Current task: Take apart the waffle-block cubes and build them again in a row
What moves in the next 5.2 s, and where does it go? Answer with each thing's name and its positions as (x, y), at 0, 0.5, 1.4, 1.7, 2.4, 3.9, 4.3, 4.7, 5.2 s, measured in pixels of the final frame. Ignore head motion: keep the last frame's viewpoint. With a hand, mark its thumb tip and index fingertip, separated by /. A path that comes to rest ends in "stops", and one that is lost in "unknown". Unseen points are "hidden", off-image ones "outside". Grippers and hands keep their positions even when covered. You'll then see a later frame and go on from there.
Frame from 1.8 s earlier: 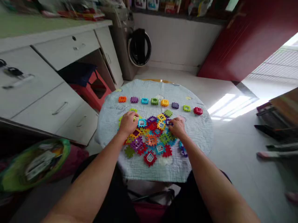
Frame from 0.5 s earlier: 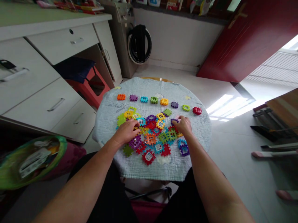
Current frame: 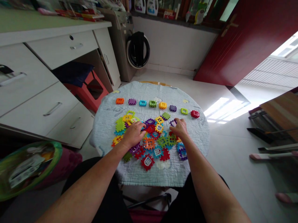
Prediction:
dark purple waffle tile: (173, 123) (157, 127) (154, 127) (153, 128) (154, 125) (172, 107) stops
yellow waffle tile: (160, 120) (160, 120) (160, 120) (160, 120) (160, 120) (160, 120) (160, 120) (160, 122) (169, 121)
left hand: (145, 131)/(147, 129) (151, 132)/(151, 129) (152, 131)/(153, 127) (154, 132)/(155, 127) (152, 133)/(154, 124) (135, 120)/(135, 115) (142, 128)/(145, 123) (142, 127)/(145, 123) (147, 130)/(150, 128)
right hand: (172, 127)/(174, 120) (156, 130)/(153, 125) (160, 126)/(158, 124) (158, 129)/(157, 125) (151, 129)/(152, 122) (172, 111)/(172, 105) (164, 122)/(160, 117) (163, 124)/(158, 121) (173, 124)/(171, 124)

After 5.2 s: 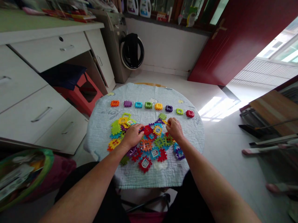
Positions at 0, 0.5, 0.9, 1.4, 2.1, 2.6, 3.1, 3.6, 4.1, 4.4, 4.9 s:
yellow waffle tile: (165, 122) (162, 130) (159, 129) (157, 130) (157, 129) (156, 129) (162, 115) (158, 105) stops
solid lime green waffle tile: (115, 128) (115, 128) (118, 126) (119, 126) (120, 125) (119, 123) stops
left hand: (143, 132)/(147, 129) (112, 115)/(112, 114) (123, 126)/(121, 121) (122, 125)/(120, 121) stops
right hand: (169, 125)/(167, 125) (162, 134)/(163, 128) (161, 134)/(159, 125) (157, 134)/(158, 128) (156, 134)/(157, 128) (157, 133)/(157, 128) (161, 118)/(162, 112) (159, 109)/(159, 104) stops

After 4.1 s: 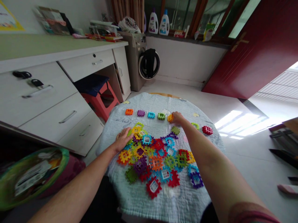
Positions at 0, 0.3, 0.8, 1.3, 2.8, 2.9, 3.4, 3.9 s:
olive green waffle tile: (182, 161) (182, 161) (182, 161) (182, 161) (182, 151) (184, 149) stops
left hand: (132, 134)/(131, 129) (132, 134)/(131, 129) (133, 135)/(131, 129) (133, 135)/(131, 129) (134, 136)/(131, 127) (133, 137)/(130, 129) (140, 136)/(140, 129) (142, 135)/(142, 129)
right hand: (171, 123)/(172, 117) (170, 122)/(171, 116) (170, 123)/(170, 117) (171, 123)/(171, 113) (185, 158)/(184, 150) (185, 156)/(187, 149) (196, 157)/(195, 149) (187, 153)/(186, 148)

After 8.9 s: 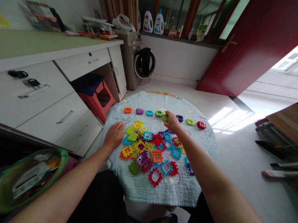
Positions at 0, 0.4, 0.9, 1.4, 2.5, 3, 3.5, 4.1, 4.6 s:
olive green waffle tile: (165, 118) (159, 112) (158, 113) (158, 113) stops
left hand: (123, 131)/(125, 125) (123, 131)/(126, 126) (123, 131)/(126, 125) (123, 131)/(126, 126) (126, 133)/(129, 127) (136, 127)/(133, 122) (135, 129)/(137, 126) (141, 128)/(143, 125) (134, 138)/(133, 133)
right hand: (166, 122)/(165, 113) (160, 115)/(158, 107) (160, 116)/(157, 108) (159, 116)/(157, 108) (173, 162)/(168, 153) stops

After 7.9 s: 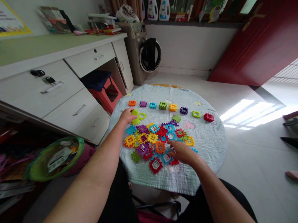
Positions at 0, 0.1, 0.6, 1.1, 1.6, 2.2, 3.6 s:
solid lime green waffle tile: (135, 113) (135, 112) (137, 119) (137, 119) (138, 119) (138, 119) (166, 129)
left hand: (136, 117)/(135, 110) (137, 116)/(135, 109) (134, 125)/(138, 117) (137, 125)/(136, 117) (136, 124)/(138, 117) (136, 125)/(139, 117) (167, 128)/(165, 125)
right hand: (171, 153)/(166, 145) (171, 153)/(167, 144) (171, 153)/(167, 144) (170, 153)/(167, 145) (170, 153)/(167, 144) (170, 153)/(167, 145) (168, 132)/(171, 126)

